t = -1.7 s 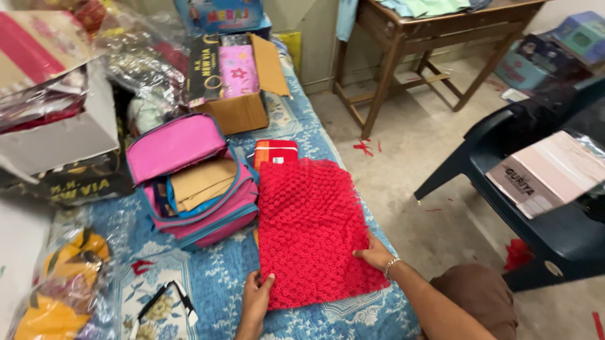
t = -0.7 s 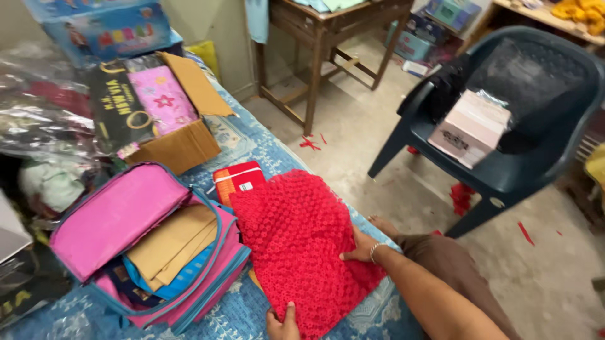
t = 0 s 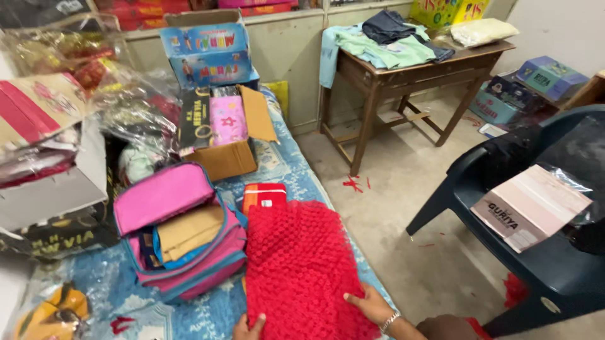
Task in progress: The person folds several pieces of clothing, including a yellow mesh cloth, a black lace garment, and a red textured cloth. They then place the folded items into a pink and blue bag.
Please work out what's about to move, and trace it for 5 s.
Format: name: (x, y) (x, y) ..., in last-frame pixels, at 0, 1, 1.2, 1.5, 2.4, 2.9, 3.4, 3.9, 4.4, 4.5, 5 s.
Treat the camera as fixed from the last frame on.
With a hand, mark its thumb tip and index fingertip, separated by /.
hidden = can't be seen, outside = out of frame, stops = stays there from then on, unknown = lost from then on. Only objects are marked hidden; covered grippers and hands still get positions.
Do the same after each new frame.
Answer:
red textured lace cloth: (301, 272) (314, 290) (317, 290) (312, 288) (308, 285) (307, 289) (306, 287) (313, 305) (322, 323) stops
left hand: (272, 297)/(267, 288) outside/(251, 325) outside/(275, 334) outside outside outside/(265, 337) outside outside outside/(277, 332) (273, 339)/(273, 331) outside
right hand: (340, 290)/(344, 279) (362, 320)/(361, 307) (366, 318)/(375, 290) (374, 311)/(380, 298) (367, 309)/(370, 315) outside/(351, 329) outside/(332, 335) outside (386, 339)/outside (384, 327)/(380, 332) outside

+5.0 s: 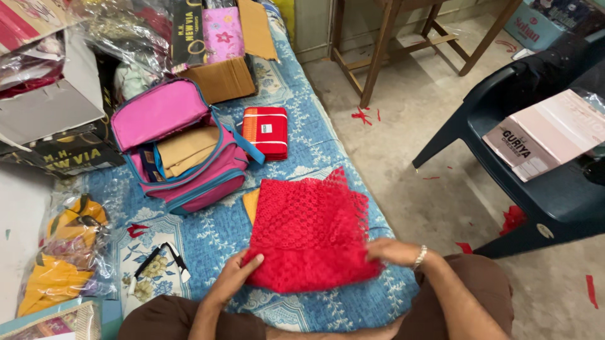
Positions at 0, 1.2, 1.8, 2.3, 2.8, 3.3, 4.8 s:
left hand: (263, 258)/(267, 255) (256, 244)/(247, 237) (250, 246)/(241, 237) (268, 256)/(261, 240) (273, 287)/(266, 238) (249, 237)/(254, 236) (293, 238)/(279, 209)
right hand: (369, 258)/(365, 262) (354, 264)/(360, 257) (335, 253)/(325, 235) (331, 276)/(328, 247) (350, 262)/(337, 244) (359, 224)/(355, 234) (341, 228)/(352, 203)

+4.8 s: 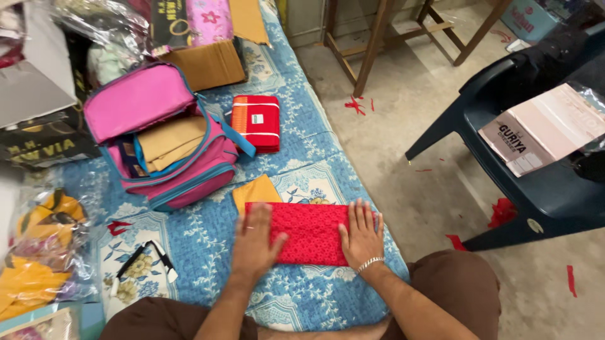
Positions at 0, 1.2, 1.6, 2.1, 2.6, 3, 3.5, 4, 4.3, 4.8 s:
red textured lace cloth: (310, 233) (331, 220) (321, 241) (307, 249) (303, 249) (294, 248) (307, 155) (303, 165) (307, 165) (308, 168)
folded yellow mesh cloth: (257, 195) (257, 195) (257, 195) (257, 195) (257, 195) (257, 195) (257, 195) (257, 195) (257, 195) (246, 215)
left hand: (287, 238)/(272, 207) (315, 227)/(321, 209) (283, 243)/(299, 229) (288, 256)/(286, 248) (286, 260)/(285, 251) (254, 260)/(277, 251) (249, 259)/(280, 246) (254, 254)/(283, 243) stops
right hand: (337, 226)/(349, 201) (330, 257)/(331, 215) (310, 266)/(311, 233) (305, 264)/(316, 224) (300, 288)/(304, 235) (317, 262)/(301, 237) (321, 185)/(306, 162) (287, 152)/(289, 138) (280, 175)/(292, 147) (263, 212)/(273, 192)

